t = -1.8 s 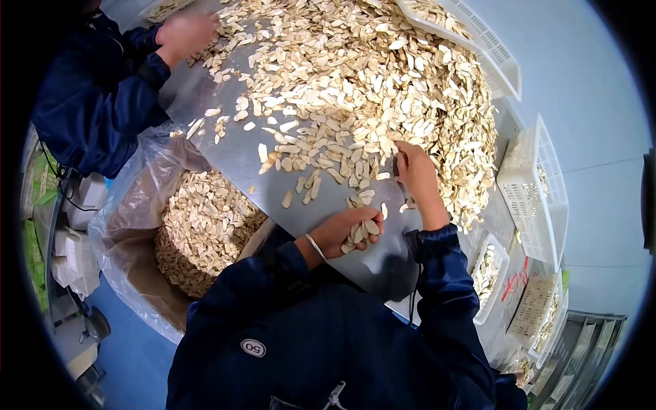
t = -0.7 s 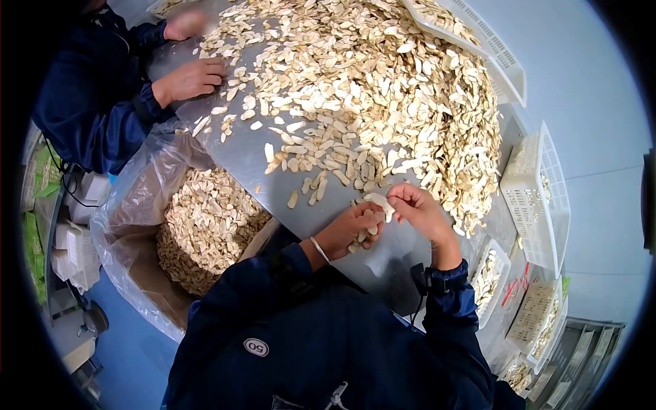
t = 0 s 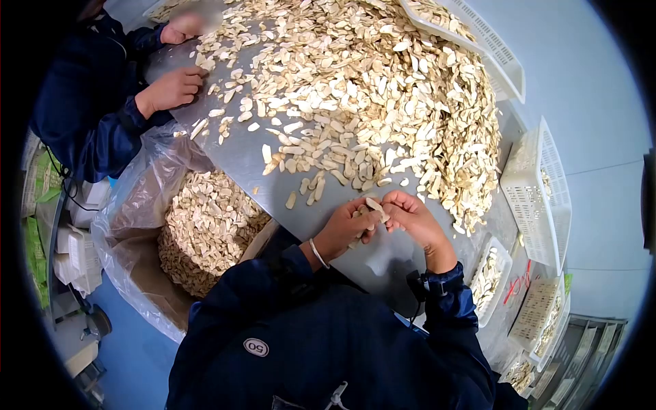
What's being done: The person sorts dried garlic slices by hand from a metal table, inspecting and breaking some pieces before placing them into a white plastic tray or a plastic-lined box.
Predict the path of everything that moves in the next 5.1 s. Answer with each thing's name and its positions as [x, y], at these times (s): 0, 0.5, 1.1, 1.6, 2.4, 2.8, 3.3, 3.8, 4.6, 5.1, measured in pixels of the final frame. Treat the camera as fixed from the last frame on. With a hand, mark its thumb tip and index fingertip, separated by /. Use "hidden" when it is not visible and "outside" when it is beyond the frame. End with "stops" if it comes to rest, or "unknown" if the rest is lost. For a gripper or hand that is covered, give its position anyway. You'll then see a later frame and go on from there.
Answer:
large dried garlic slice: [376, 208] [371, 206] [394, 182] hidden hidden hidden hidden hidden hidden hidden
left hand: [377, 215]/[384, 207] [375, 213]/[381, 208] [375, 213]/[377, 204] [377, 215]/[381, 212] [377, 212]/[380, 213] [377, 211]/[381, 212] [365, 197]/[379, 205] [359, 193]/[377, 203] [366, 199]/[379, 208] [366, 201]/[378, 208]
right hand: [386, 206]/[381, 208] [382, 213]/[378, 210] [401, 181]/[395, 180] [444, 79]/[437, 71] [391, 124]/[389, 109] [392, 136]/[389, 138] [388, 158]/[385, 154] [388, 155]/[392, 162] [369, 163]/[368, 158] [373, 144]/[378, 148]

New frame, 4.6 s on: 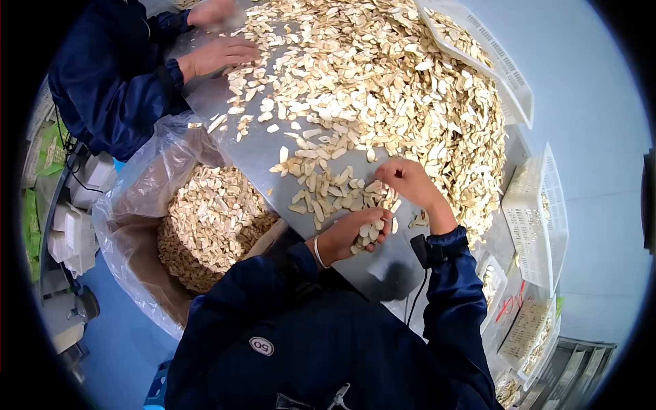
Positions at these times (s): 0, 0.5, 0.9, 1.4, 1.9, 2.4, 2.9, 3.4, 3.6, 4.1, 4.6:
handful of dried garlic slices: [369, 234] [368, 236] [368, 236] [365, 235] [360, 230] [329, 218] stops
left hand: [379, 210]/[390, 220] [379, 212]/[389, 219] [380, 212]/[390, 221] [379, 211]/[388, 219] [368, 206]/[379, 205] [335, 190]/[348, 194] [332, 188]/[351, 197] [335, 191]/[350, 197] stops
right hand: [383, 176]/[382, 170] [388, 158]/[392, 162] [372, 148]/[374, 138] [349, 147]/[348, 136] [335, 123]/[332, 114] [338, 137]/[347, 143] [323, 160]/[324, 152] [327, 162]/[330, 157] [334, 159]/[337, 156] [346, 158]/[338, 152] [359, 162]/[351, 147]

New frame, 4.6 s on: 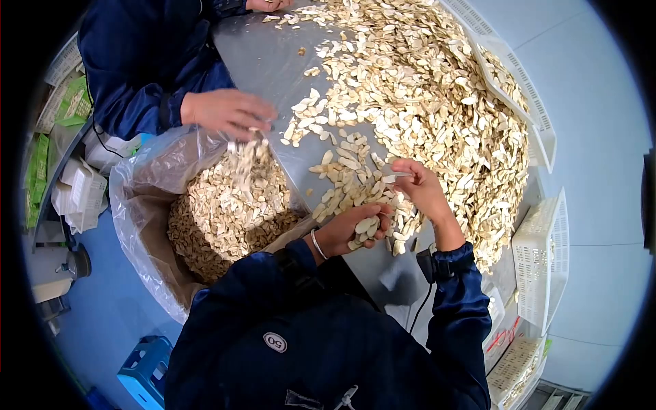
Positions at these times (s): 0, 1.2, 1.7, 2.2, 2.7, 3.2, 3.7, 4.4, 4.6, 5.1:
right hand: [399, 180]/[393, 165] [390, 140]/[391, 139] [386, 148]/[388, 142] [391, 151]/[387, 151] [387, 154]/[381, 150] [391, 148]/[387, 140] [391, 151]/[385, 144] [415, 156]/[407, 152] [403, 174]/[402, 169] [400, 189]/[399, 183]

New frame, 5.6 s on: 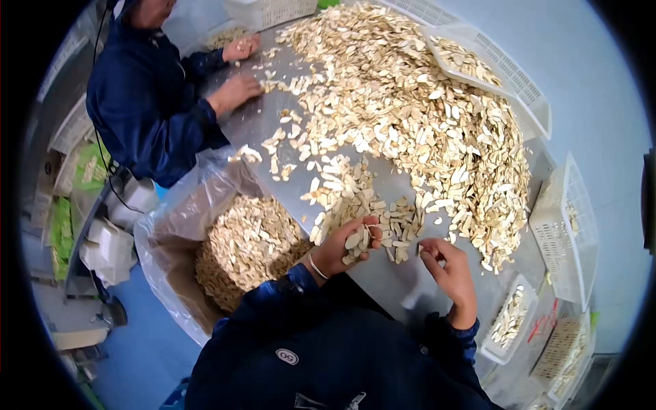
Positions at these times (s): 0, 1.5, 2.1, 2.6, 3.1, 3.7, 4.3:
loose batch of dried garlic slices: [357, 201] [357, 201] [357, 201] [322, 198] hidden hidden hidden
left hand: [358, 217]/[376, 221] [474, 241]/[474, 230] [441, 288]/[450, 262] [393, 213]/[381, 188] [321, 202]/[309, 184] [373, 166]/[378, 158] [361, 160]/[386, 169]
right hand: [426, 255]/[426, 245] [484, 259]/[480, 255] [468, 252]/[464, 247] [466, 251]/[462, 247] [476, 251]/[473, 247] [485, 251]/[482, 247] [479, 250]/[477, 246]

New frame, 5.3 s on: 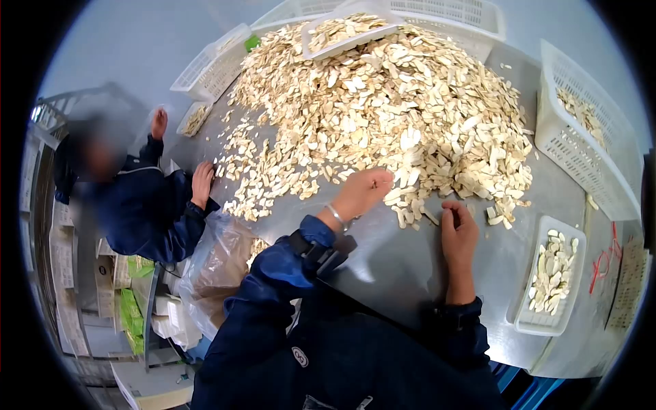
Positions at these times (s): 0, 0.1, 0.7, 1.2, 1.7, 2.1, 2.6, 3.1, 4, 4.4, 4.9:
few dried garlic slices: hidden hidden hidden [412, 213] [407, 198] [402, 186] [396, 171] [396, 174] [396, 179] [365, 202] [364, 213]
left hand: [390, 185]/[388, 187] [400, 181]/[397, 183] [411, 180]/[405, 192] [421, 196]/[424, 200] [414, 157]/[415, 154] [412, 152]/[409, 152] [404, 149]/[408, 148] [420, 141]/[420, 134] [405, 183]/[398, 178] [368, 204]/[364, 206] [374, 213]/[378, 212]
right hand: [448, 210]/[447, 205] [447, 211]/[445, 206] [443, 210]/[440, 207] [427, 220]/[425, 222] [441, 210]/[436, 212] [444, 209]/[438, 211] [441, 210]/[437, 211] [442, 212]/[438, 212] [444, 214]/[447, 207] [431, 233]/[430, 226] [423, 229]/[422, 215]

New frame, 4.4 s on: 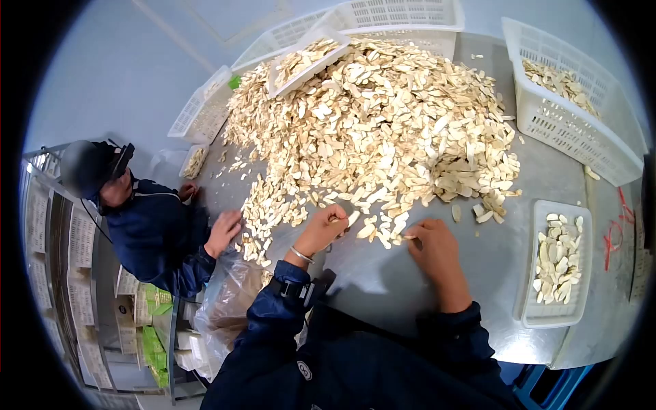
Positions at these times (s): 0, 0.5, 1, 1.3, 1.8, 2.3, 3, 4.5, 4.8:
few dried garlic slices: [345, 221] [346, 232] [347, 243] [348, 249] [330, 266] [331, 286] hidden hidden hidden
left hand: [349, 223]/[346, 226] [355, 231]/[359, 229] [371, 257]/[367, 251] [346, 253]/[344, 250] [336, 249]/[344, 249] [343, 263]/[352, 269] [339, 287]/[347, 295] [357, 308]/[367, 316] [347, 303]/[355, 310]
right hand: [414, 242]/[411, 235] [405, 239]/[402, 225] [399, 241]/[394, 232] [390, 250]/[390, 243] [365, 215]/[367, 209] [357, 191]/[357, 188] [345, 212]/[348, 206] [373, 275]/[376, 239] [348, 253]/[353, 211]

